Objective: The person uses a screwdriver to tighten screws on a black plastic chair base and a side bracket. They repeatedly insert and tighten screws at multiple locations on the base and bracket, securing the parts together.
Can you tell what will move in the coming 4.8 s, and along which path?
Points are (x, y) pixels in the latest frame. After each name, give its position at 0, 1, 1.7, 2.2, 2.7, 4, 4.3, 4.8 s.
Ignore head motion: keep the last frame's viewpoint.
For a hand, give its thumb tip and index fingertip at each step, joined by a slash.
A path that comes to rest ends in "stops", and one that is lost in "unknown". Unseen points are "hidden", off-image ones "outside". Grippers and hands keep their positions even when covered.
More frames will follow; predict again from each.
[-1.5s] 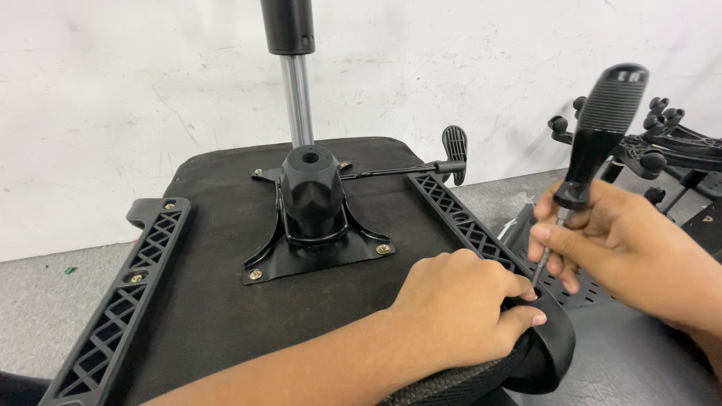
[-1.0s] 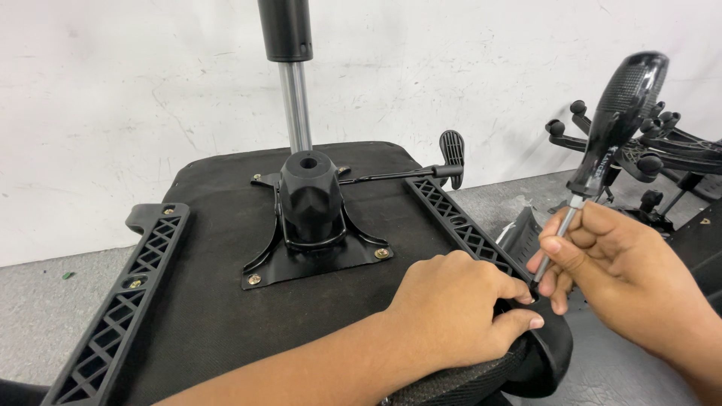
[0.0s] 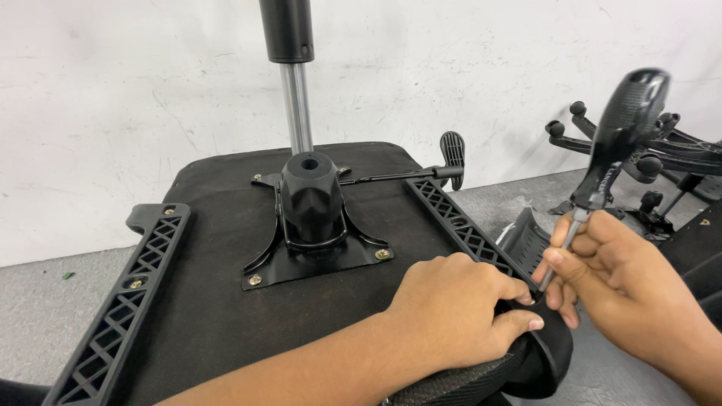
black-handled screwdriver: (594, 183) (600, 191) (641, 191) (656, 199) (653, 208) (649, 216) (646, 214) (543, 213)
brass washer: (532, 301) (532, 301) (532, 301) (532, 301) (532, 301) (527, 285) (510, 275) (475, 231)
left hand: (539, 330)/(523, 316) (539, 331)/(522, 317) (540, 330)/(524, 312) (539, 332)/(525, 311) (537, 329)/(522, 310) (530, 297)/(519, 294) (505, 272)/(505, 280) (466, 233)/(470, 238)
right hand: (554, 258)/(560, 253) (546, 267)/(557, 270) (564, 255)/(564, 245) (579, 236)/(614, 186) (622, 213)/(634, 183) (632, 210)/(628, 196) (626, 206)/(616, 203) (512, 222)/(507, 217)

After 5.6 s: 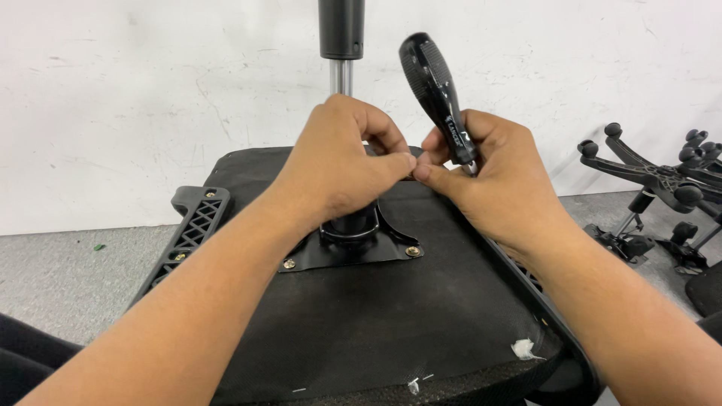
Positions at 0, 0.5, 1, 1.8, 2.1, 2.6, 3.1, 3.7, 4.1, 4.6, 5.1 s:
black-handled screwdriver: (461, 147) (426, 119) (412, 128) (408, 136) (421, 168) (407, 136) (404, 126) (395, 129) (395, 128) (422, 167) (435, 177)
brass washer: (415, 165) (367, 142) (362, 138) (359, 145) (365, 148) (373, 139) (364, 124) (364, 152) stops
left hand: (412, 161)/(401, 169) (363, 141)/(351, 154) (356, 144)/(355, 154) (349, 142)/(348, 149) (353, 151)/(357, 159) (363, 140)/(366, 153) (353, 128)/(361, 135) (358, 149)/(356, 151) (358, 155)/(355, 157) (357, 152)/(358, 158) (358, 153)/(359, 161)
right hand: (418, 173)/(429, 156) (375, 136)/(387, 120) (369, 141)/(372, 132) (386, 159)/(386, 147) (427, 197)/(407, 170) (380, 148)/(385, 162) (372, 137)/(374, 146) (375, 152)/(386, 162) (374, 151)/(384, 157) (438, 192)/(432, 165) (454, 201)/(453, 202)

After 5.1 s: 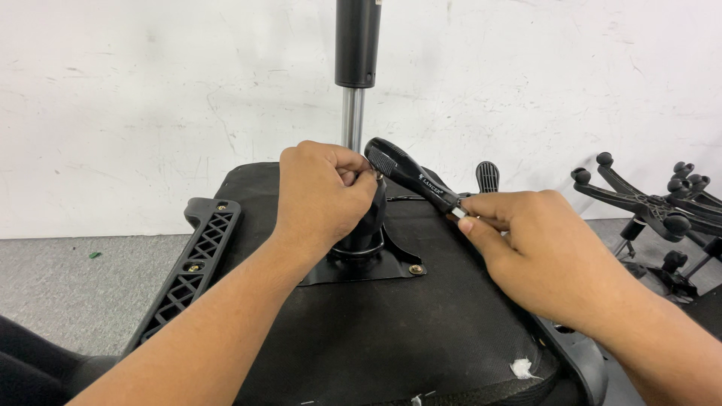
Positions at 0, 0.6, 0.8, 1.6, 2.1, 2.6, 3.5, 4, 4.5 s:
black-handled screwdriver: (442, 198) (452, 199) (475, 145) (470, 145) (444, 178) (446, 190) (496, 130) (435, 193) (476, 136)
right hand: (461, 222)/(458, 222) (483, 221)/(475, 239) (513, 182)/(496, 201) (496, 192)/(475, 203) (485, 213)/(468, 224) (486, 214)/(469, 225) (527, 188)/(495, 188) (470, 224)/(458, 234) (513, 179)/(495, 196)

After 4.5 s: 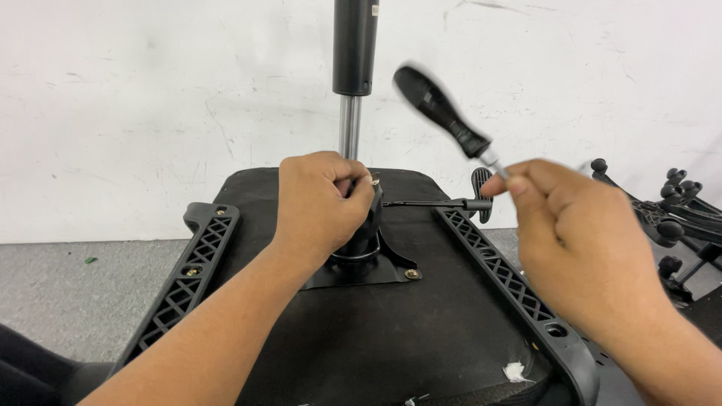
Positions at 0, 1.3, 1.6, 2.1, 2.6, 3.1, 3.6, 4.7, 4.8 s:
black-handled screwdriver: (473, 143) (471, 157) (468, 189) (465, 212) (454, 296) stops
brass washer: (375, 182) (374, 182) (379, 174) (449, 223) (464, 252) (484, 274) (545, 306) hidden hidden
left hand: (365, 182)/(368, 186) (366, 184)/(365, 189) (367, 176)/(370, 187) (437, 224)/(438, 237) (453, 254)/(450, 264) (480, 272)/(474, 285) (527, 292)/(521, 296) (562, 347)/(563, 346) (559, 347)/(557, 346)
right hand: (509, 185)/(492, 201) (516, 200)/(499, 216) (495, 217)/(469, 226) (484, 242)/(459, 229) (484, 311)/(464, 300) (498, 282)/(484, 271) (557, 302)/(558, 304) (568, 326)/(576, 325) (564, 328)/(565, 319)

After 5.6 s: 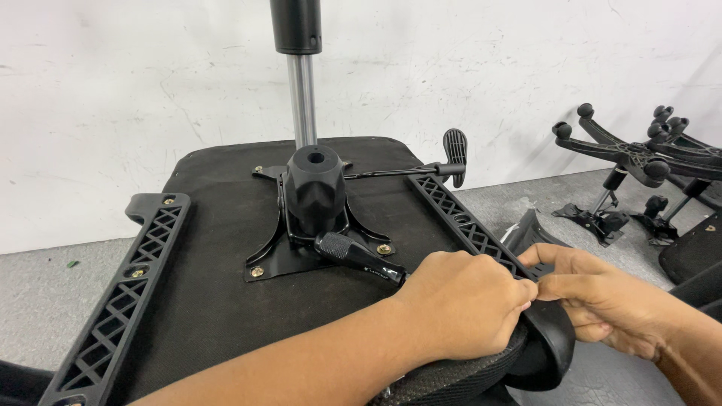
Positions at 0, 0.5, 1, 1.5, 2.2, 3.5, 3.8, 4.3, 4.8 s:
black lattice armrest bracket: (482, 241) (482, 241) (482, 241) (482, 241) (482, 241) (491, 250) stops
left hand: (522, 307)/(520, 305) (520, 309)/(530, 307) (516, 311)/(532, 301) (511, 313)/(526, 303) (533, 312)/(484, 293) (482, 284)/(452, 274) (483, 283)/(455, 272) (480, 284)/(452, 277) (473, 297)/(448, 282)
right hand: (534, 284)/(522, 273) (547, 278)/(537, 270) (555, 294)/(546, 286) (550, 295)/(539, 294) (549, 267)/(532, 269) (482, 374)/(546, 278) (488, 373)/(543, 282) (482, 373)/(538, 297) (481, 374)/(542, 299)

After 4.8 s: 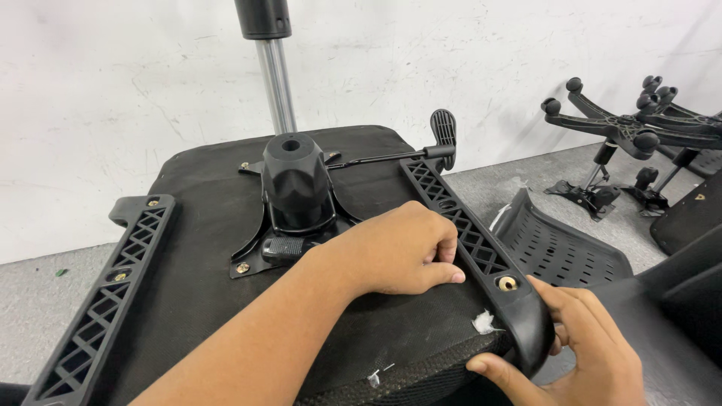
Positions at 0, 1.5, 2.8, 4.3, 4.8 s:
black lattice armrest bracket: (468, 231) (483, 231) (479, 233) (453, 204) (489, 249)
left hand: (459, 282)/(434, 269) (459, 277)/(435, 266) (468, 192)/(456, 220) (538, 176)/(482, 157) (493, 273)/(511, 232)
right hand: (472, 359)/(530, 280) (523, 315)/(547, 269) (494, 322)/(529, 266) (505, 238)/(498, 219) (521, 232)/(515, 224)

